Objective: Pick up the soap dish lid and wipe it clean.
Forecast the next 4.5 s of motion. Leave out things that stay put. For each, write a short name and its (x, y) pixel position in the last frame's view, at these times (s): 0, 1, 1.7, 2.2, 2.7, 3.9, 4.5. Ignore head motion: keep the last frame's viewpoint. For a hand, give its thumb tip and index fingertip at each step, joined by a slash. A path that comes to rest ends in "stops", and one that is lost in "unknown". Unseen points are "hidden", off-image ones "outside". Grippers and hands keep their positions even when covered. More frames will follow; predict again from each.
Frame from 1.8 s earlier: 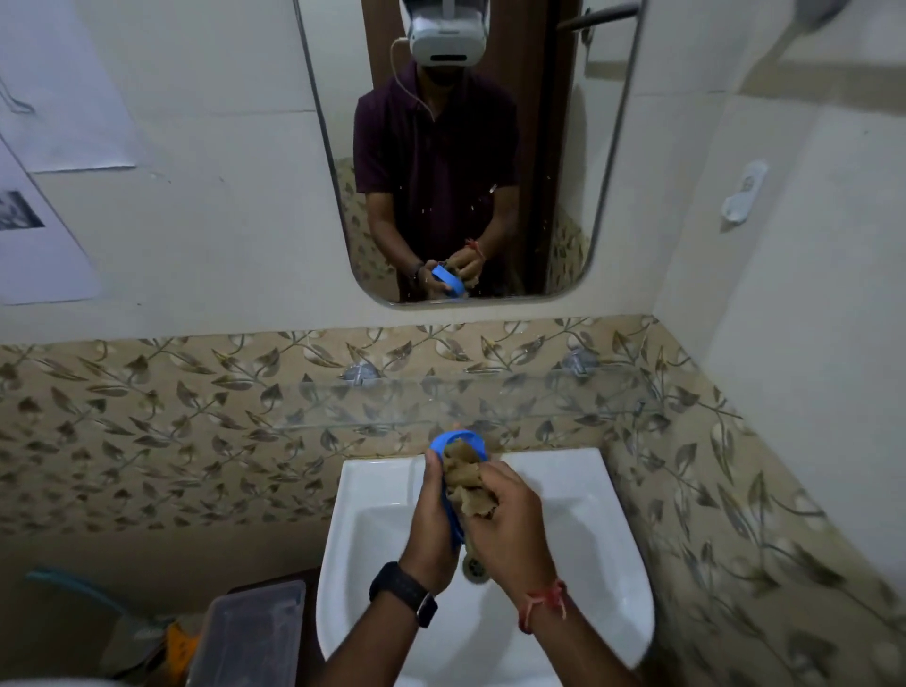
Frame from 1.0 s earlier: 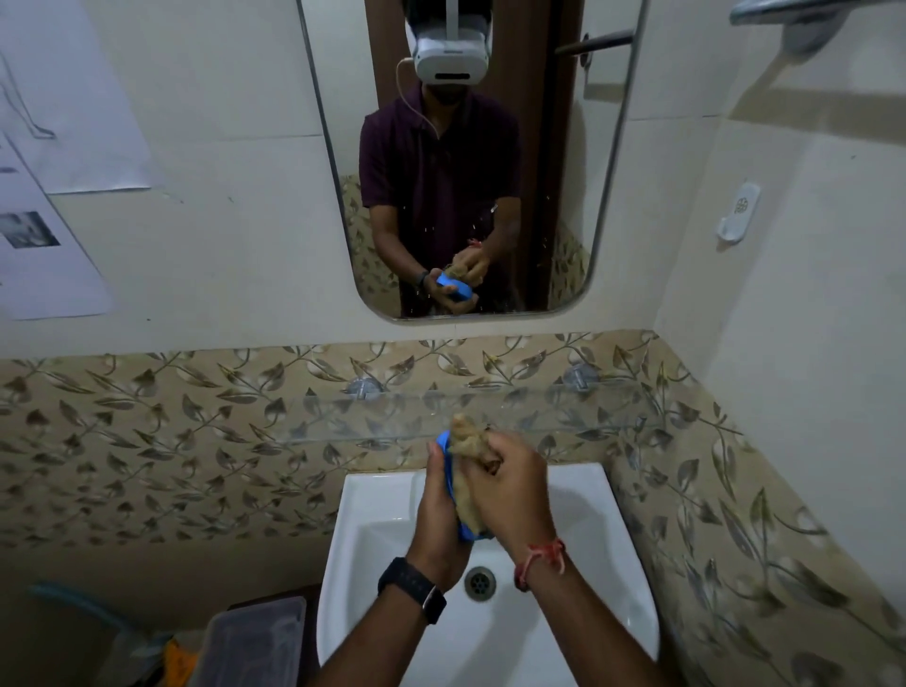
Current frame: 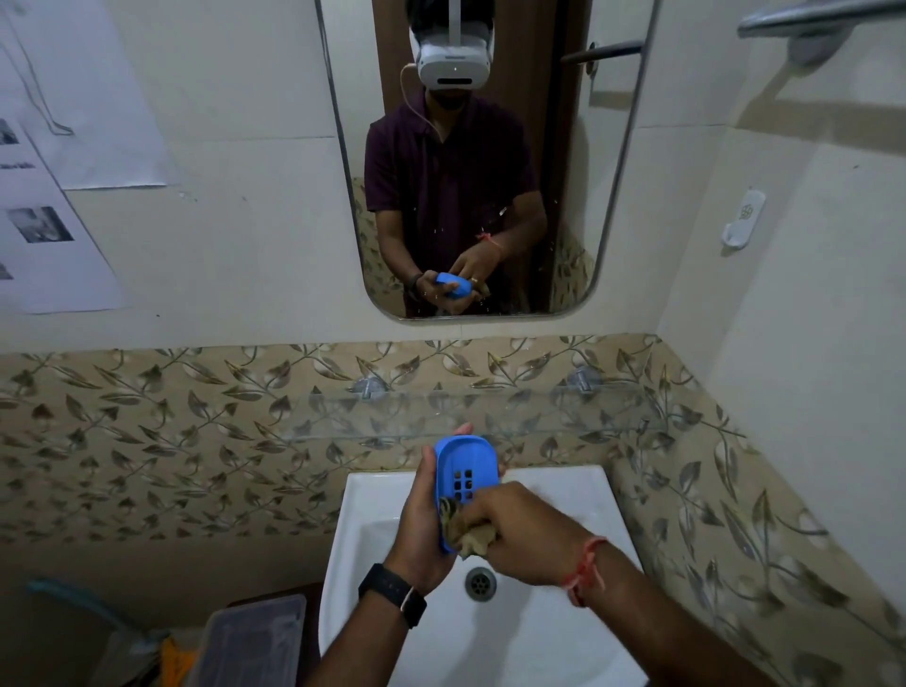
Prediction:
olive-brown wiping cloth: (469, 530) (484, 496) (477, 496) (496, 491) (480, 478) (476, 508) (477, 468)
left hand: (431, 443)/(463, 434) (438, 420)/(466, 403) (425, 436)/(457, 418) (437, 448)/(468, 426) (443, 452)/(472, 431) stops
right hand: (477, 528)/(454, 536) (498, 504)/(480, 494) (485, 500)/(474, 508) (495, 460)/(503, 492) (479, 464)/(474, 476) (473, 518)/(462, 526) (487, 484)/(460, 466)

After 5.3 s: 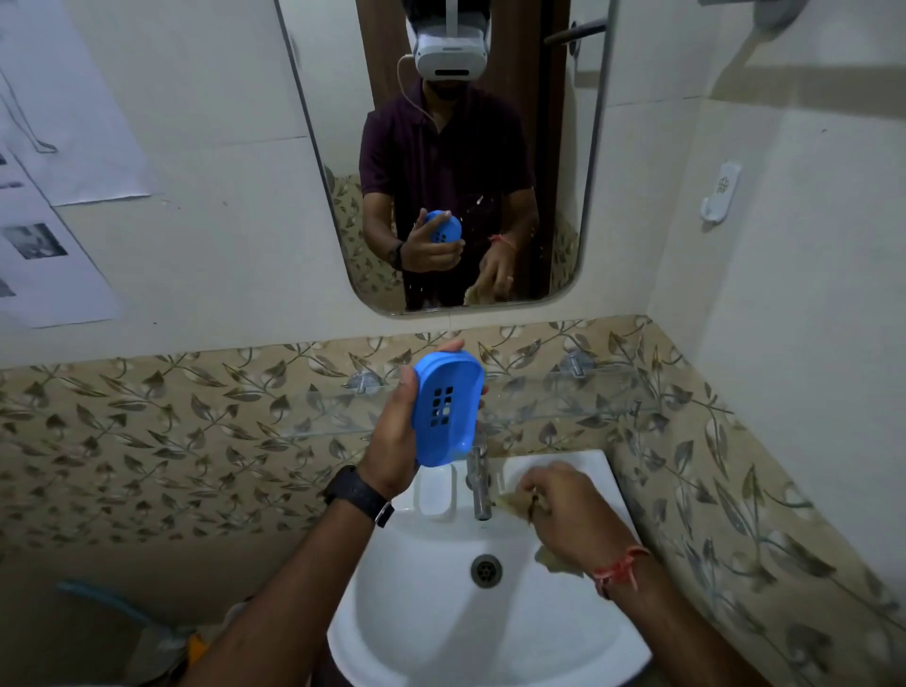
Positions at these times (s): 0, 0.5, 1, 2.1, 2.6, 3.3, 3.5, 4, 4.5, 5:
blue soap dish base: (446, 408) (501, 398) (423, 404) (420, 413) (458, 401) (490, 421) (481, 415) (468, 408) (454, 419) (439, 411)
olive-brown wiping cloth: (527, 513) (462, 483) (523, 505) (516, 534) (533, 480) (490, 465) (481, 513) (475, 466) (465, 448) (435, 429)
left hand: (428, 363)/(459, 349) (491, 395)/(515, 373) (383, 358)/(427, 347) (386, 378)/(419, 368) (467, 381)/(480, 344) (487, 382)/(510, 371) (467, 376)/(496, 364) (453, 367)/(478, 352) (427, 378)/(457, 359) (407, 376)/(440, 360)
right hand: (543, 499)/(519, 491) (466, 465)/(450, 438) (515, 466)/(502, 461) (503, 486)/(488, 499) (531, 446)/(515, 430) (500, 468)/(485, 457) (469, 476)/(450, 468) (477, 462)/(459, 449) (480, 450)/(463, 443) (446, 440)/(418, 416)

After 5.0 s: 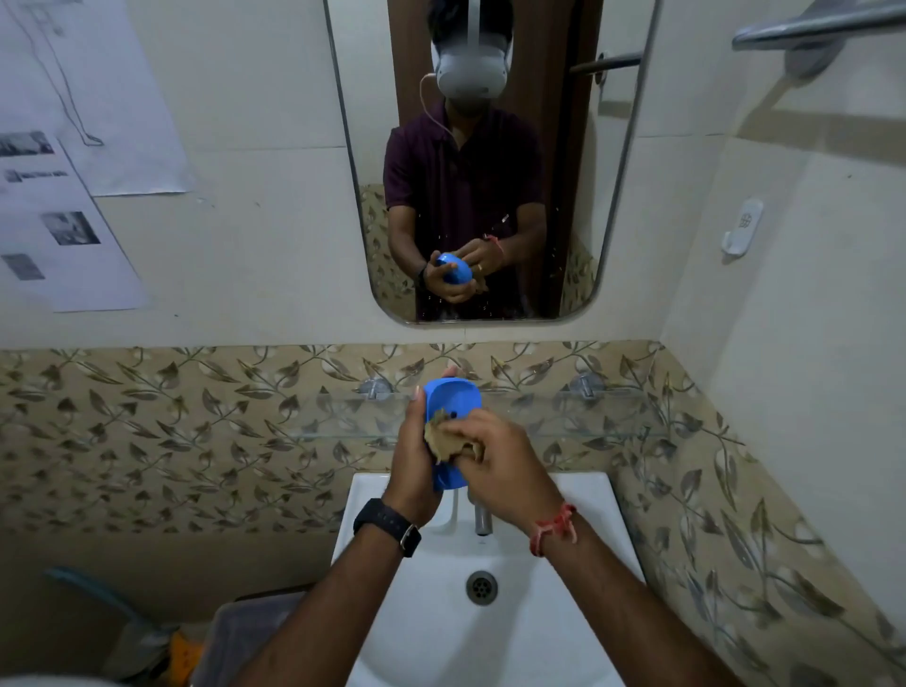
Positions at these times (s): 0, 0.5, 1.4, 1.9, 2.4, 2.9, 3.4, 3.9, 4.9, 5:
blue soap dish base: (453, 422) (441, 414) (454, 432) (453, 440) (428, 438) (460, 429) (467, 431) (457, 437) (458, 423) (455, 437)
olive-brown wiping cloth: (449, 439) (484, 444) (469, 474) (507, 486) (492, 518) (518, 483) (462, 476) (470, 487) (458, 474) (480, 443)
left hand: (425, 385)/(456, 372) (407, 371)/(444, 356) (439, 388)/(467, 378) (436, 394)/(463, 379) (395, 400)/(420, 377) (434, 422)/(423, 426) (459, 440)/(488, 463) (445, 437)/(480, 452) (444, 435)/(480, 443) (455, 441)/(488, 451)
right hand: (459, 451)/(433, 426) (507, 456)/(485, 427) (472, 475)/(454, 467) (493, 465)/(478, 453) (511, 472)/(487, 463) (524, 463)/(541, 440) (479, 488)/(456, 439) (486, 484)/(463, 455) (471, 476)/(456, 434) (488, 417)/(481, 389)

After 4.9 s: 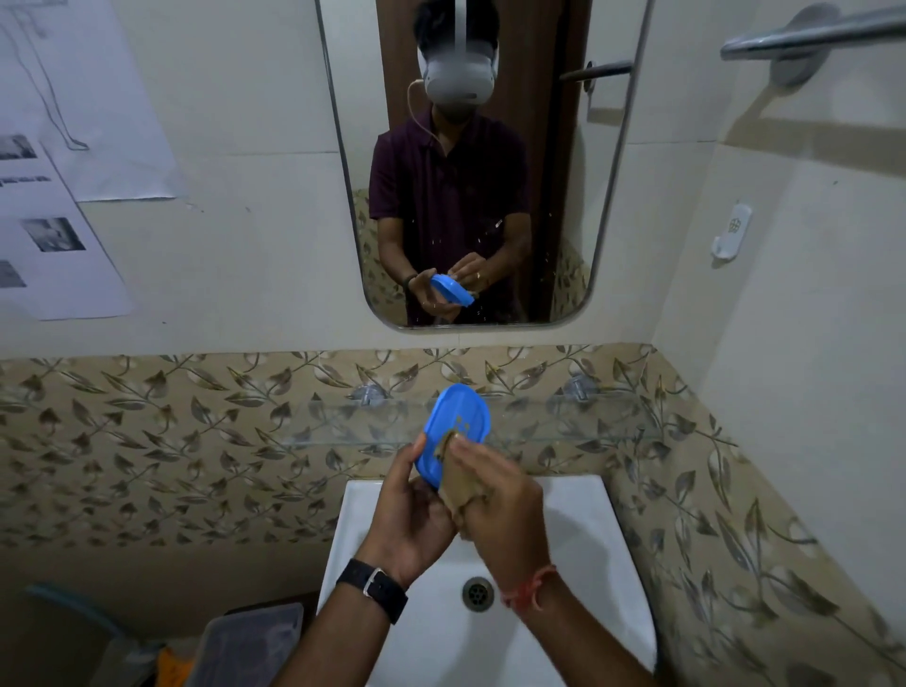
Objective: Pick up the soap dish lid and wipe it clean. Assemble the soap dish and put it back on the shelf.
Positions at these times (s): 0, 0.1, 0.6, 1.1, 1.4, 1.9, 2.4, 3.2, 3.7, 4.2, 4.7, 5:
blue soap dish base: (454, 429) (452, 444) (454, 438) (451, 445) (459, 447) (445, 509) (434, 529) (416, 536) (434, 526) (393, 549) (355, 562) (348, 575)
olive-brown wiping cloth: (457, 482) (478, 450) (474, 477) (470, 521) (503, 420) (512, 602) (573, 514) (574, 504) (583, 509) stops
left hand: (441, 441)/(477, 448) (453, 448)/(485, 457) (446, 443)/(479, 449) (435, 450)/(471, 462) (447, 458)/(479, 467) (434, 510)/(448, 522) (431, 534)/(439, 538) (419, 546)/(418, 556) (462, 567)/(413, 524) (359, 494)/(412, 501) (328, 516)/(375, 517) (318, 525)/(368, 526)
right hand: (469, 482)/(453, 440) (485, 422)/(477, 395) (471, 445)/(459, 429) (469, 505)/(438, 488) (504, 418)/(495, 399) (517, 563)/(493, 567) (586, 502)/(589, 493) (579, 481)/(581, 474) (429, 524)/(435, 516) (392, 538)/(385, 535) (419, 549)/(433, 516) (417, 548)/(422, 550)

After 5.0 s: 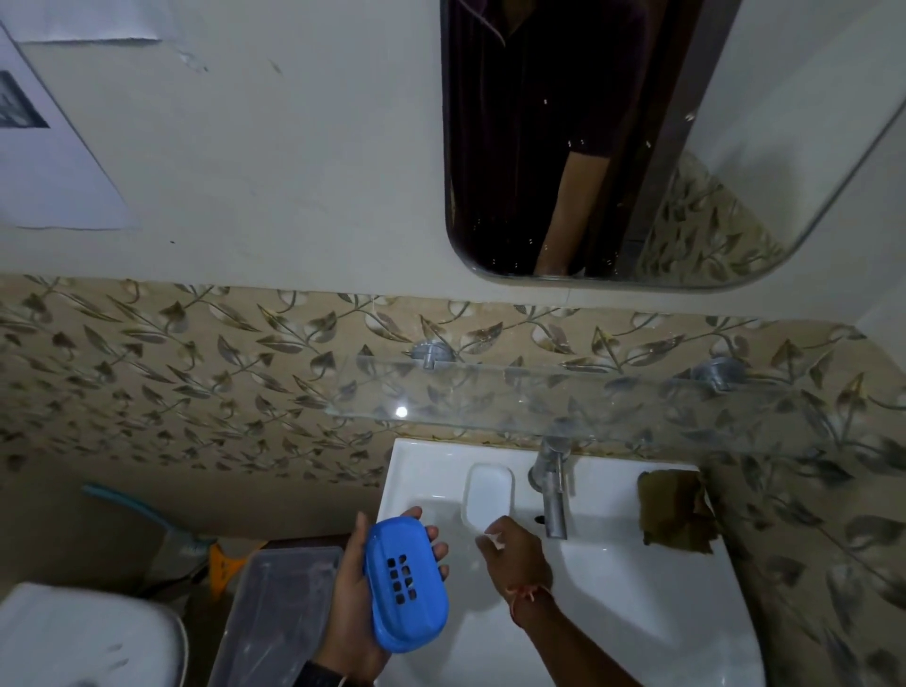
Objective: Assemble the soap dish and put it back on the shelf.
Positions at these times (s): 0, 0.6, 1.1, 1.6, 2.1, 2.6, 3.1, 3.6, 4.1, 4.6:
blue soap dish base: (405, 582) (452, 577) (500, 566) (526, 610) (536, 616) (540, 604) (561, 595) (597, 539) (590, 423) (578, 401)
white soap dish lid: (488, 497) (558, 639) (576, 590) (565, 579) (574, 578) (586, 595) (606, 591) (606, 498) (596, 382) (581, 367)
left hand: (370, 518)/(428, 521) (418, 512)/(472, 514) (481, 498)/(555, 509) (505, 481)/(580, 494) (530, 489)/(586, 487) (535, 491)/(598, 515) (561, 496)/(632, 527) (594, 536)/(550, 487) (569, 388)/(565, 385) (560, 361)/(541, 371)
right hand: (479, 538)/(484, 540) (556, 592)/(568, 598) (514, 555)/(572, 510) (510, 524)/(531, 499) (522, 509)/(538, 499) (568, 484)/(563, 508) (602, 483)/(598, 515) (683, 449)/(667, 472) (629, 419)/(654, 381) (610, 391)/(629, 360)

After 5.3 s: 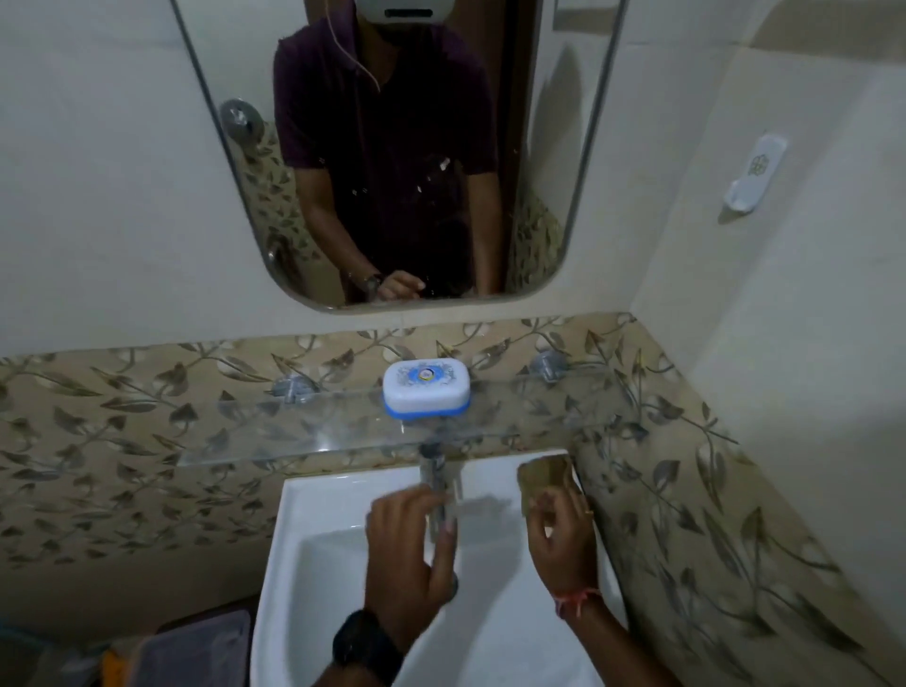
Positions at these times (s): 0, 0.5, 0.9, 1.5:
olive-brown wiping cloth: (545, 480) (552, 487) (560, 484) (483, 543)
left hand: (446, 517)/(445, 495) (529, 487)/(520, 488) (550, 470)/(547, 474) (452, 506)/(463, 506)
right hand: (537, 499)/(536, 502) (570, 645)/(563, 597) unknown

